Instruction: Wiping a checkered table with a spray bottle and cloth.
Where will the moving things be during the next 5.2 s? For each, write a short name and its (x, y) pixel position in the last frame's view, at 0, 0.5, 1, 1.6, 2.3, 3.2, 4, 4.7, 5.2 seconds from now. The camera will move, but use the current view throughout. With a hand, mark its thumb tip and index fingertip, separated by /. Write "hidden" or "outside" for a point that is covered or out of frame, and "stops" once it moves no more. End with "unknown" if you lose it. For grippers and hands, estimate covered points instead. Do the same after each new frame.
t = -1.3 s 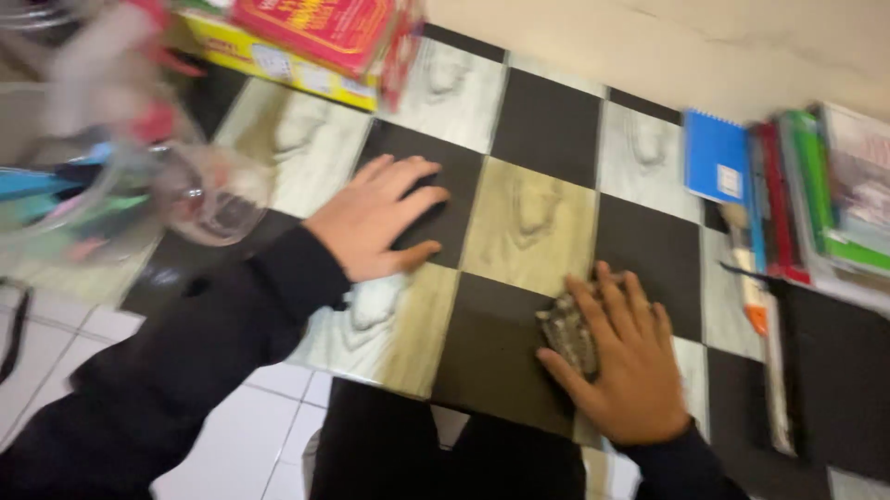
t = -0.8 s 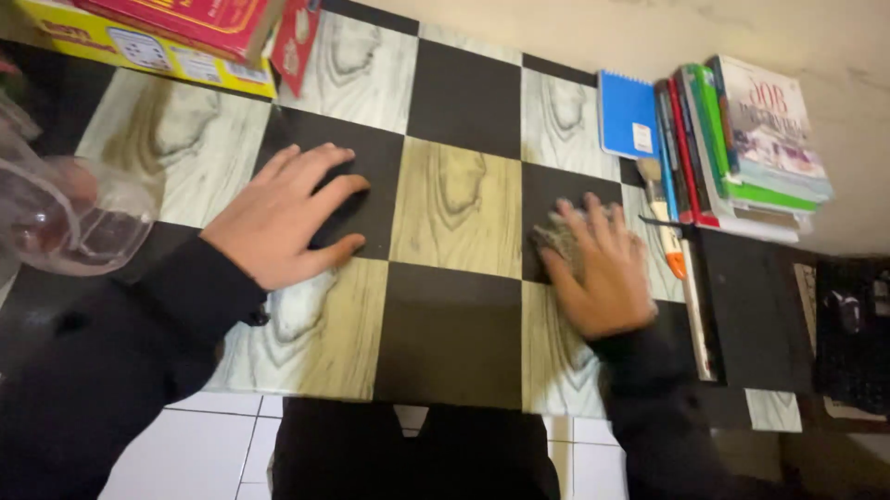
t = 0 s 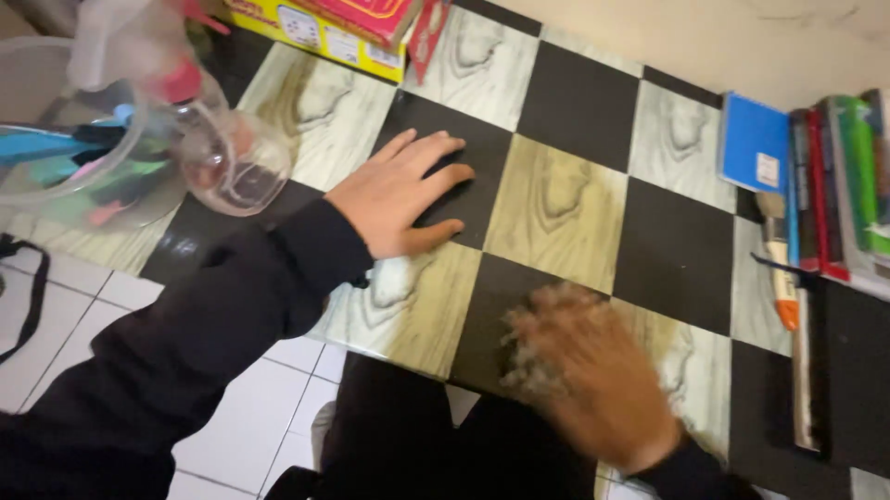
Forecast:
gray plaid cloth: (549, 350) (610, 402) (665, 392) (701, 393) (579, 367) (587, 354) (462, 209) (460, 249) (523, 154)
left hand: (453, 228)/(462, 171) (453, 235)/(466, 174) (489, 291)/(515, 233) (512, 391)/(531, 306) (475, 373)/(528, 301) (484, 358)/(527, 303) (310, 326)/(275, 266) (324, 288)/(305, 243) (365, 275)/(359, 213)
right hand: (551, 367)/(531, 316) (585, 425)/(608, 362) (631, 390)/(659, 358) (649, 389)/(685, 353) (532, 397)/(567, 325) (540, 369)/(563, 306) (437, 219)/(430, 161) (445, 268)/(415, 208) (509, 162)/(485, 124)

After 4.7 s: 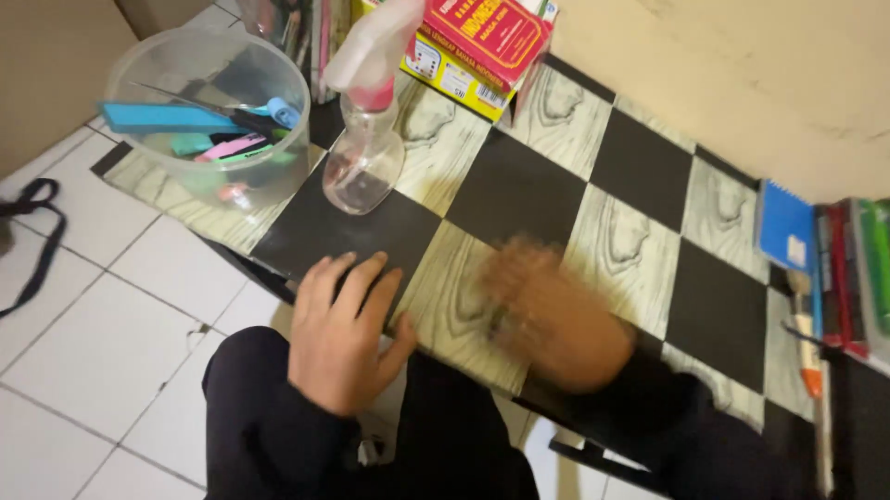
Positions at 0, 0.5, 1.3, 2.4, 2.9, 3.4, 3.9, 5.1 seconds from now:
gray plaid cloth: (526, 303) (585, 229) (498, 230) (731, 382) (731, 361) (700, 338) (657, 335) (664, 317)
left hand: (404, 317)/(398, 272) (447, 312)/(454, 254) (450, 304)/(448, 241) (577, 376)/(623, 328) (619, 347)/(660, 313) (602, 340)/(641, 308) (595, 316)/(625, 292) (609, 293)/(608, 275)
right hand: (506, 318)/(492, 258) (571, 233)/(555, 196) (488, 255)/(490, 219) (679, 420)/(706, 371) (678, 384)/(706, 334) (662, 378)/(681, 326) (640, 378)/(640, 327) (771, 360)/(795, 343)

